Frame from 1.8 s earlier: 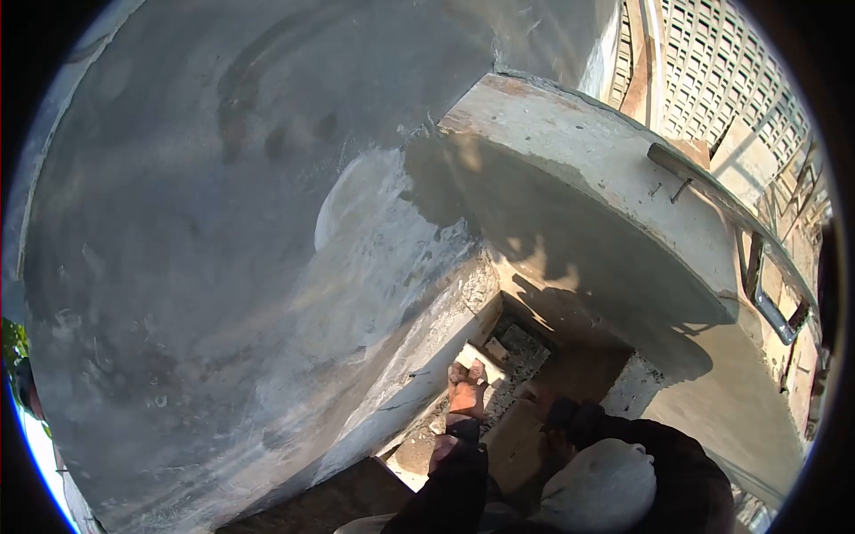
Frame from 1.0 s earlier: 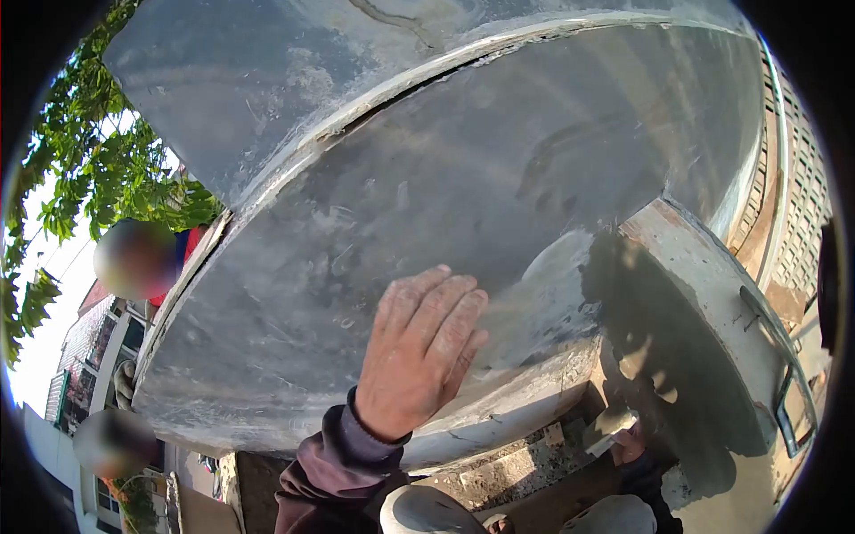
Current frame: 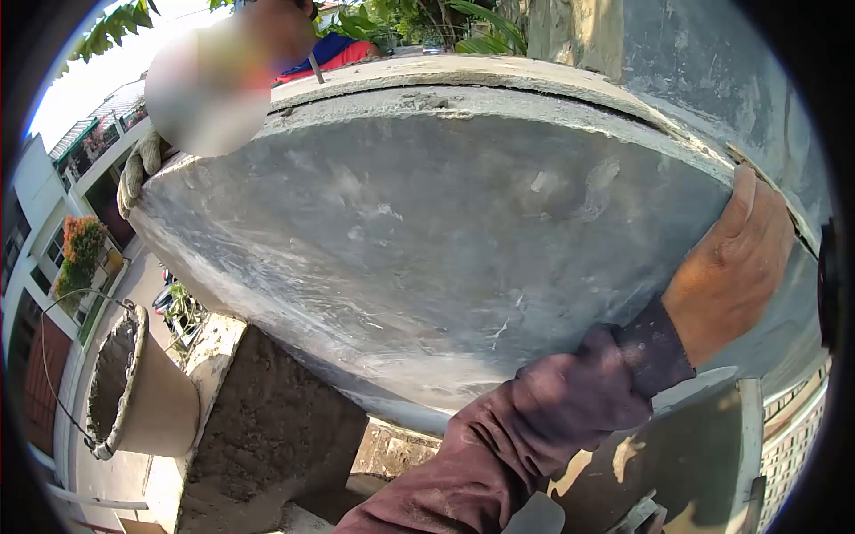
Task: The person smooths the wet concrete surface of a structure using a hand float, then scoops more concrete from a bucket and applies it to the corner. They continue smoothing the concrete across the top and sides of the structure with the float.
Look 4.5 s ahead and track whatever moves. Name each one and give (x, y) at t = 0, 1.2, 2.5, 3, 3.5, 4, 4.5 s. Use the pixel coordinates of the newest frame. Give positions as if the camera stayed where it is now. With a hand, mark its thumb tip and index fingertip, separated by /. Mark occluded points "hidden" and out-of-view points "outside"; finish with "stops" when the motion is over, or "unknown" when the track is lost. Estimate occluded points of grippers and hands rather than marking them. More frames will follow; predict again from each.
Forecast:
small square hand float: (636, 515) (684, 446) (633, 442) (717, 393) (740, 386) (712, 408) (616, 449)
left hand: (767, 259)/(760, 201) (766, 215)/(740, 158) (775, 227)/(742, 152) (775, 225)/(738, 151) (773, 227)/(736, 142) (767, 220)/(727, 147) (778, 233)/(747, 151)
right hand: (621, 526)/(645, 507) (674, 451)/(699, 437) (625, 440)/(646, 434) (702, 404)/(726, 398) (727, 392)/(747, 388) (701, 416)/(718, 408) (610, 446)/(623, 439)

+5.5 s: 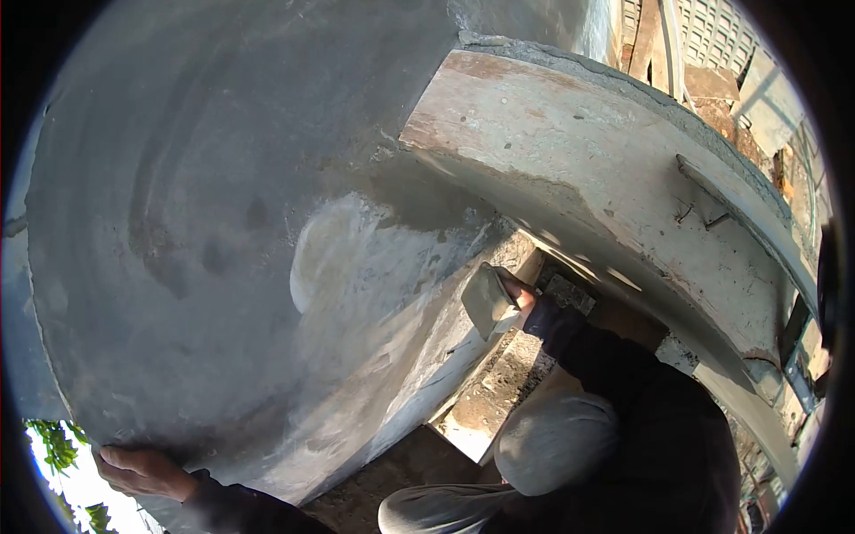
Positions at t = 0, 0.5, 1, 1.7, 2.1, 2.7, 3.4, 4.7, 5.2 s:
small square hand float: (488, 299) (487, 304) (450, 262) (374, 191) (466, 237) (459, 233) (381, 200) (442, 229) (489, 238)
right hand: (492, 302)/(484, 281) (512, 287)/(490, 269) (448, 287)/(458, 249) (383, 228)/(404, 162) (460, 257)/(484, 213) (458, 256)/(477, 208) (395, 242)/(411, 174) (446, 256)/(458, 216) (484, 257)/(496, 228)

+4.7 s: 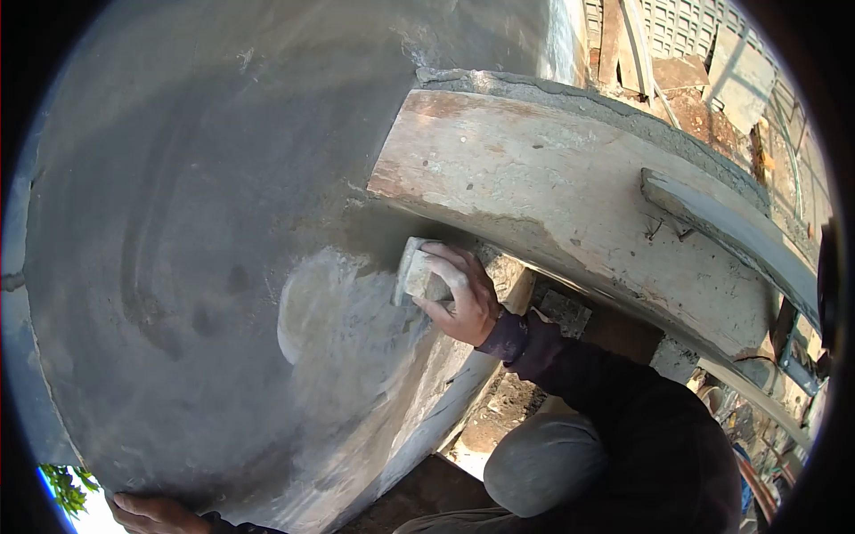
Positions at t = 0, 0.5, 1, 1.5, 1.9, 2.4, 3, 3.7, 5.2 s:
small square hand float: (419, 271) (471, 269) (481, 272) (491, 279) (395, 247) (500, 299) (397, 256) (460, 263) (464, 286)
right hand: (427, 296)/(432, 257) (469, 289)/(476, 259) (468, 284)/(480, 255) (486, 287)/(490, 264) (406, 272)/(410, 239) (497, 289)/(507, 276) (412, 290)/(421, 238) (468, 278)/(477, 253) (473, 302)/(474, 268)

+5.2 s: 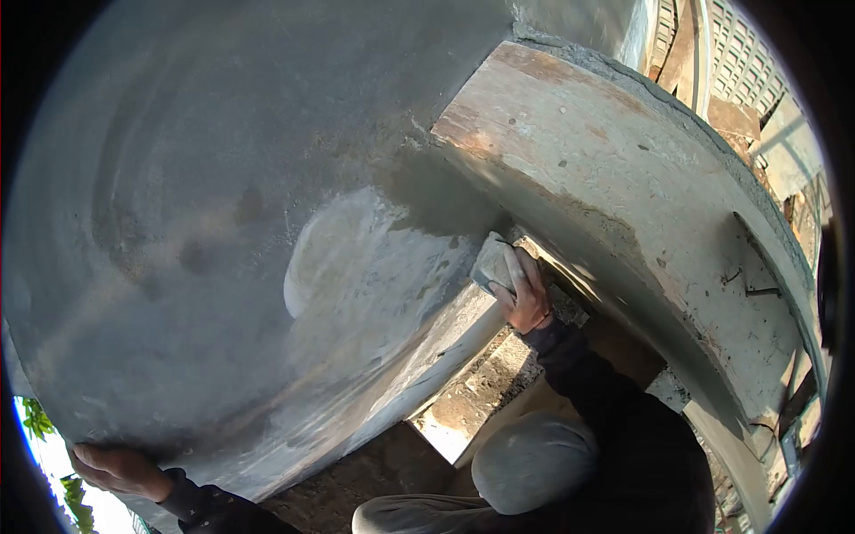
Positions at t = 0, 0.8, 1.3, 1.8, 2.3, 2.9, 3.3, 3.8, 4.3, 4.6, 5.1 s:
small square hand float: (493, 264) (557, 382) (535, 376) (509, 369) (477, 360) outside outside outside outside (261, 531) (424, 364)
left hand: (73, 449)/(76, 434) (93, 433)/(81, 424) outside outside outside outside outside outside outside outside outside
right hand: (498, 283)/(509, 249) (548, 365)/(550, 345) (418, 391)/(409, 370) (475, 369)/(470, 352) (466, 364)/(457, 349) outside outside outside outside (238, 521)/(247, 520) (425, 339)/(380, 334)

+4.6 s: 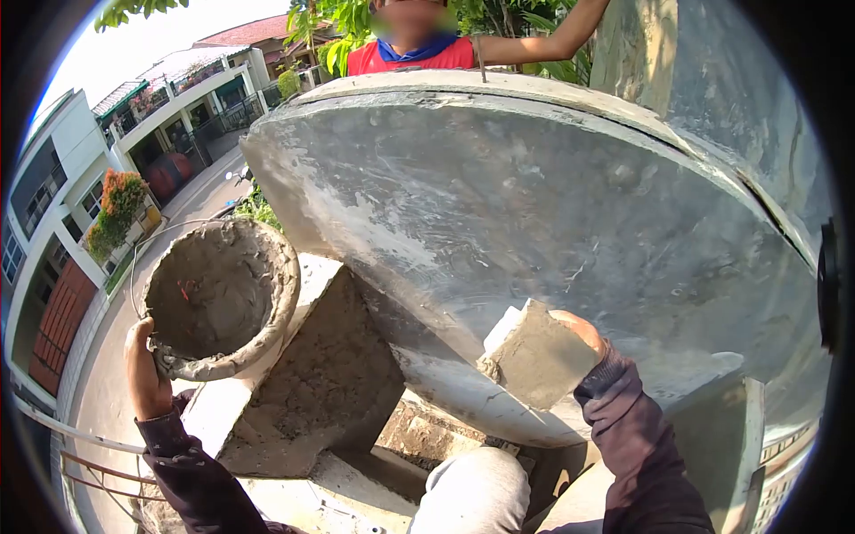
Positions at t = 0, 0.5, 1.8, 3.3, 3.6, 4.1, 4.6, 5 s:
small square hand float: (537, 355) (701, 417) (656, 476) (650, 430) (668, 416) (672, 413) (679, 411) (670, 422)
cement bucket with wire handle: (220, 299) (209, 313) (636, 381) hidden hidden hidden hidden hidden
left hand: (146, 323)/(154, 318) (133, 334)/(151, 337) (708, 160)/(687, 136) (673, 123)/(617, 88) unknown
right hand: (552, 322)/(518, 322) (715, 412)/(708, 394) (667, 478)/(661, 469) (640, 433)/(657, 434) (657, 420)/(676, 422) (660, 420)/(680, 421) (668, 419)/(686, 420) (660, 427)/(677, 428)

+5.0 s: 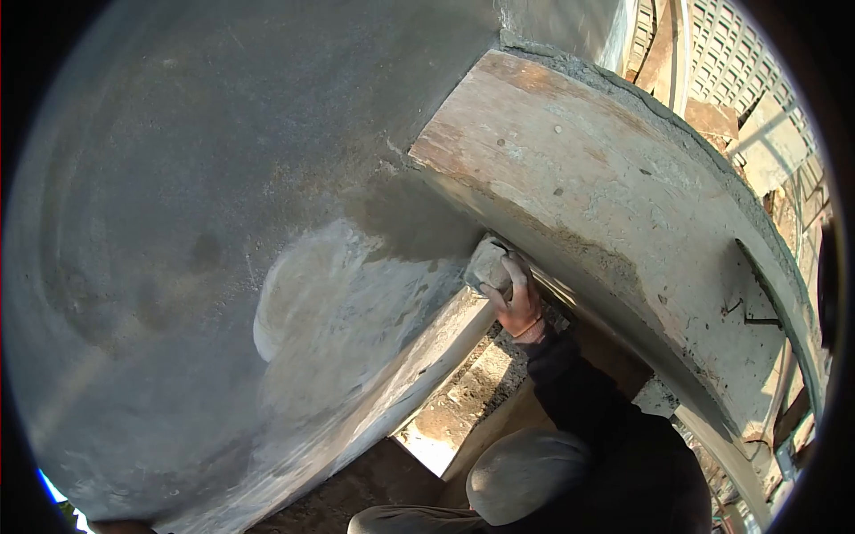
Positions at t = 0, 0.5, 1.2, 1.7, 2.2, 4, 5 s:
small square hand float: (488, 267) (494, 268) (496, 278) (499, 275) (481, 257) (494, 267) (537, 354)
right hand: (487, 286)/(505, 259) (491, 286)/(505, 255) (494, 291)/(508, 264) (493, 289)/(506, 259) (485, 278)/(496, 250) (497, 288)/(506, 265) (538, 354)/(530, 345)

